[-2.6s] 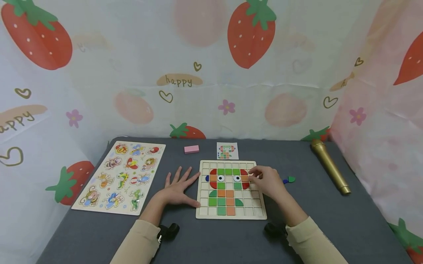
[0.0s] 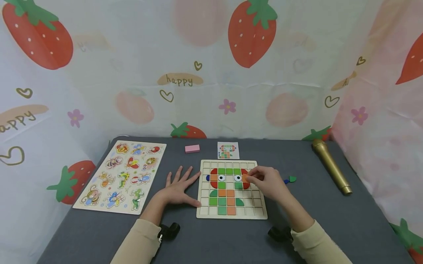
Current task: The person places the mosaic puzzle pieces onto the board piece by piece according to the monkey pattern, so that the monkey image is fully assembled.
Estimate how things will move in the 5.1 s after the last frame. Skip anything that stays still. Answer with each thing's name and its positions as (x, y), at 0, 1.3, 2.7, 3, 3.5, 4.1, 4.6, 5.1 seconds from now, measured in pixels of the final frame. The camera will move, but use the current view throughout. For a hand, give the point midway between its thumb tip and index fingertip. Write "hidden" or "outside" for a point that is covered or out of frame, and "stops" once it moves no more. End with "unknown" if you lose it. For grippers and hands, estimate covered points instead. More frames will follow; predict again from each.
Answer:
orange square tile: (245, 177) (213, 210) stops
green quarter-circle tile: (292, 179) (292, 179) (292, 179) (292, 179) (292, 179) (292, 180) (283, 177) (259, 184)
right hand: (242, 175) (211, 202) (252, 181) (269, 175) (283, 171) (286, 178) (274, 175) (253, 180)

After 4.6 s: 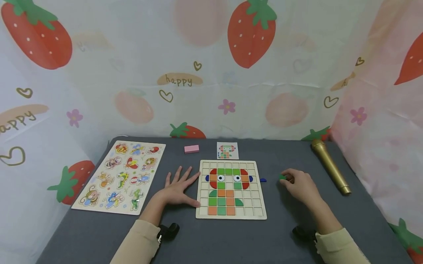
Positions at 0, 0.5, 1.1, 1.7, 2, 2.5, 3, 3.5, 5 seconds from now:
green quarter-circle tile: (283, 177) (258, 184) (229, 199) (204, 209) stops
right hand: (273, 175) (252, 180) (226, 195) (203, 203) (201, 203) (205, 199) (221, 188) (245, 176) (250, 174)

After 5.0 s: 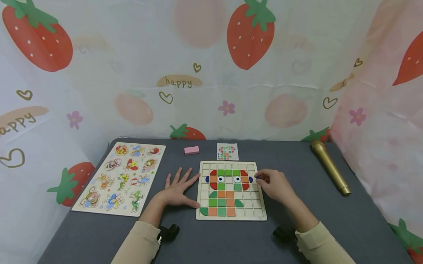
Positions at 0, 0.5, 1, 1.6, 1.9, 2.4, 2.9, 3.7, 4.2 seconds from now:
blue semicircle tile: (256, 179) (243, 180) (231, 188) (212, 197) (208, 200) (202, 203) stops
right hand: (250, 175) (237, 178) (226, 183) (210, 192) (204, 193) (199, 196) (207, 193) (257, 176) (272, 180)

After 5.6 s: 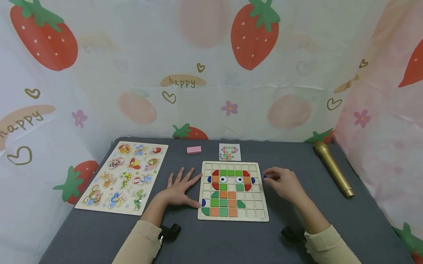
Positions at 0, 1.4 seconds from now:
blue semicircle tile: (266, 177) (206, 193)
right hand: (258, 174) (204, 186)

